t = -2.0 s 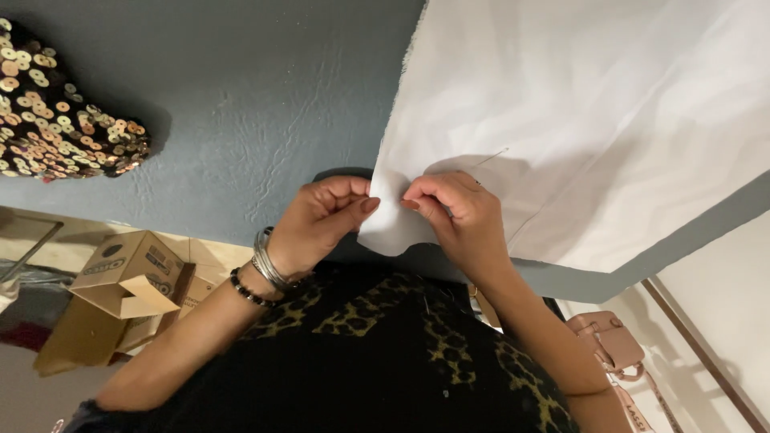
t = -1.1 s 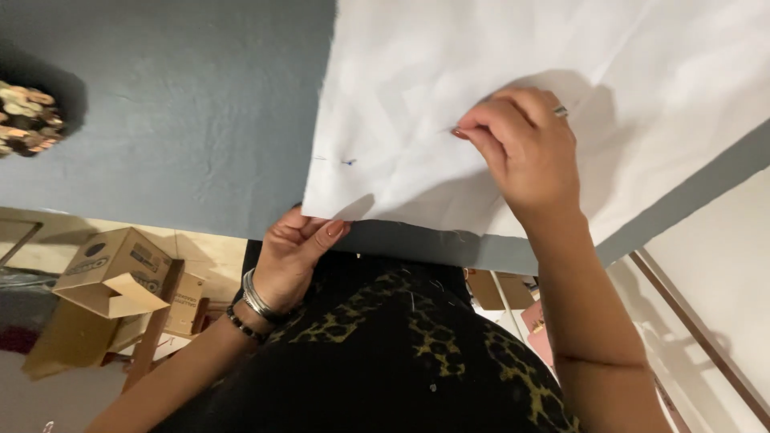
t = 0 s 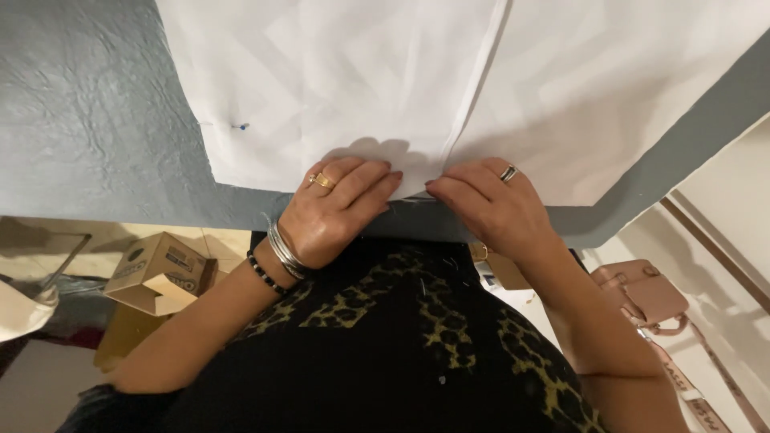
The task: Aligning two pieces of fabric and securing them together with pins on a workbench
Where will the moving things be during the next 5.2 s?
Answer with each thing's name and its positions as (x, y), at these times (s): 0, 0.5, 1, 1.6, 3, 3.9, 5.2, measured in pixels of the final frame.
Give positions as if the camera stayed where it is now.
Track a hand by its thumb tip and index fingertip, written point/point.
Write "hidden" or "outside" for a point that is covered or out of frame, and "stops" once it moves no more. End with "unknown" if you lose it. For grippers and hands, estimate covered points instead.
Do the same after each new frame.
silver sewing pin: hidden (433, 137) (465, 139) (500, 141) (501, 104) stops
silver sewing pin: hidden hidden hidden (406, 168) hidden (389, 181) (388, 179)
left hand: (393, 192)/(396, 178) (384, 186)/(389, 173) (352, 235)/(356, 220) (373, 175)/(376, 163) (403, 207)/(404, 191) (312, 212)/(316, 206) (408, 178)/(383, 163)
right hand: (436, 189)/(432, 179) (416, 168)/(417, 163) (413, 180)/(427, 160) (503, 141)/(480, 128) (434, 152)/(440, 148) (410, 167)/(419, 169) (421, 183)/(424, 183)

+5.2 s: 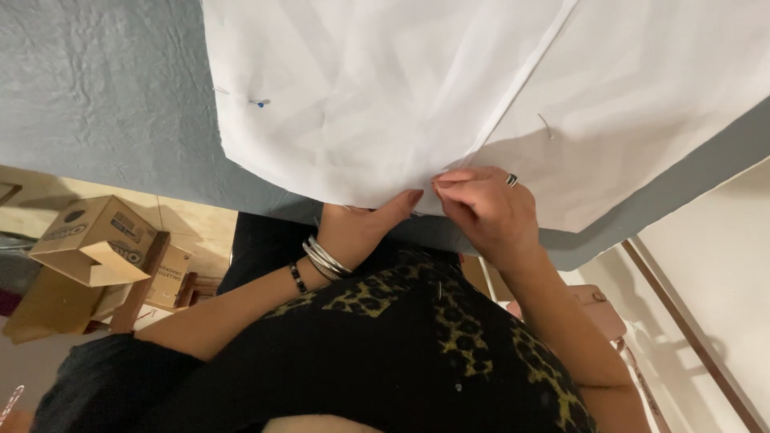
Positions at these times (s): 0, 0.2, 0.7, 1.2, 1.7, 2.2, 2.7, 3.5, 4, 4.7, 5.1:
white chevron fabric panels: (487, 72) (485, 74) (484, 80) (475, 80) (475, 78) (424, 16) outside outside outside outside outside
silver sewing pin: (545, 125) (545, 125) (545, 125) (545, 125) (545, 125) (545, 125) (536, 118) (359, 149) (251, 169) (194, 166) (164, 177)
silver sewing pin: (432, 183) (426, 183) (423, 190) (433, 188) (426, 190) outside stops
left hand: (432, 183)/(403, 163) (428, 188)/(404, 157) (430, 190)/(402, 163) (414, 226)/(406, 189) (407, 215)/(407, 191) (357, 194)/(348, 181) (319, 164)/(309, 166) (216, 103)/(214, 98) (283, 172)/(272, 175) (293, 179)/(284, 171) (295, 184)/(290, 180)
right hand: (440, 190)/(444, 191) (435, 190)/(436, 190) (431, 193)/(432, 191) (429, 175)/(430, 168) (423, 185)/(424, 181) (504, 151)/(531, 131) (522, 120)/(539, 136) (381, 152)/(377, 145) (316, 157)/(305, 157) (297, 167)/(292, 171) (277, 165)/(285, 167)

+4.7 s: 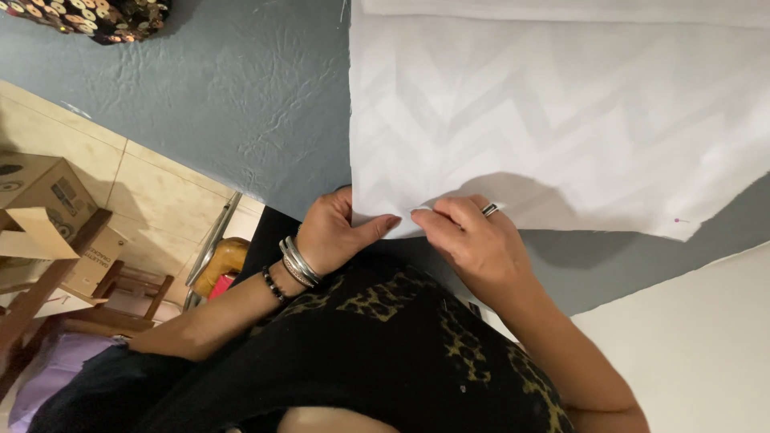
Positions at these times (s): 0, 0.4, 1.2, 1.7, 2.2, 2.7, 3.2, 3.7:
white chevron fabric panels: (553, 84) (544, 92) (547, 95) (562, 63) outside (554, 21) (554, 94) (597, 98)
silver sewing pin: (409, 213) (396, 217) (404, 209) (382, 190) (362, 172) stops
left hand: (395, 219)/(382, 209) (395, 223)/(387, 217) (388, 221)/(370, 228) (368, 225)/(348, 225) (344, 195)/(343, 189) (329, 130)/(315, 96) (352, 93)/(341, 49) outside
right hand: (428, 217)/(421, 218) (412, 212)/(410, 213) (412, 199)/(408, 204) (415, 208)/(415, 190) (670, 221)/(705, 213) (605, 243)/(595, 251) (504, 276)/(519, 293) outside

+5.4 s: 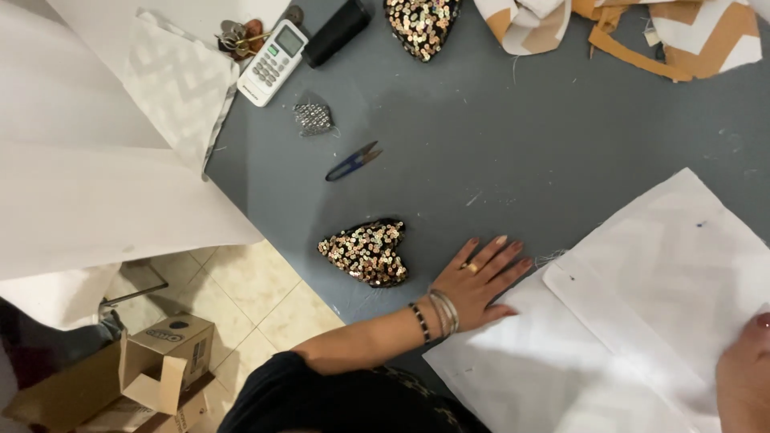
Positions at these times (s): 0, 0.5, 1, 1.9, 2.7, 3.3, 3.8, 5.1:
white chevron fabric panels: (650, 343) (650, 343) (650, 343) (620, 363) (642, 365) (642, 365) (642, 365) (649, 368)
silver sewing pin: hidden hidden hidden hidden hidden hidden (450, 362) (519, 350)
left hand: (518, 314)/(529, 263) (478, 339)/(490, 301) (468, 369)/(478, 326) (441, 356)/(429, 333) (400, 270)/(402, 262) (351, 248)/(353, 237) (426, 349)/(432, 345) (495, 340)/(486, 320)

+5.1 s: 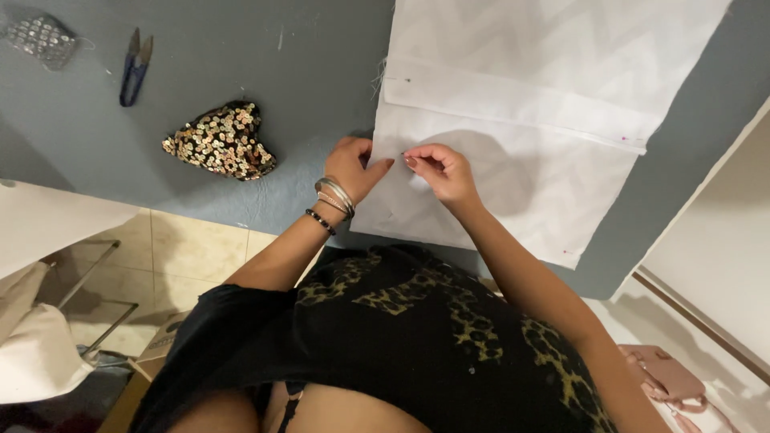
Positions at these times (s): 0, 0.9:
silver sewing pin: (403, 158) (390, 169)
right hand: (410, 158)/(408, 151) (396, 170)/(396, 169)

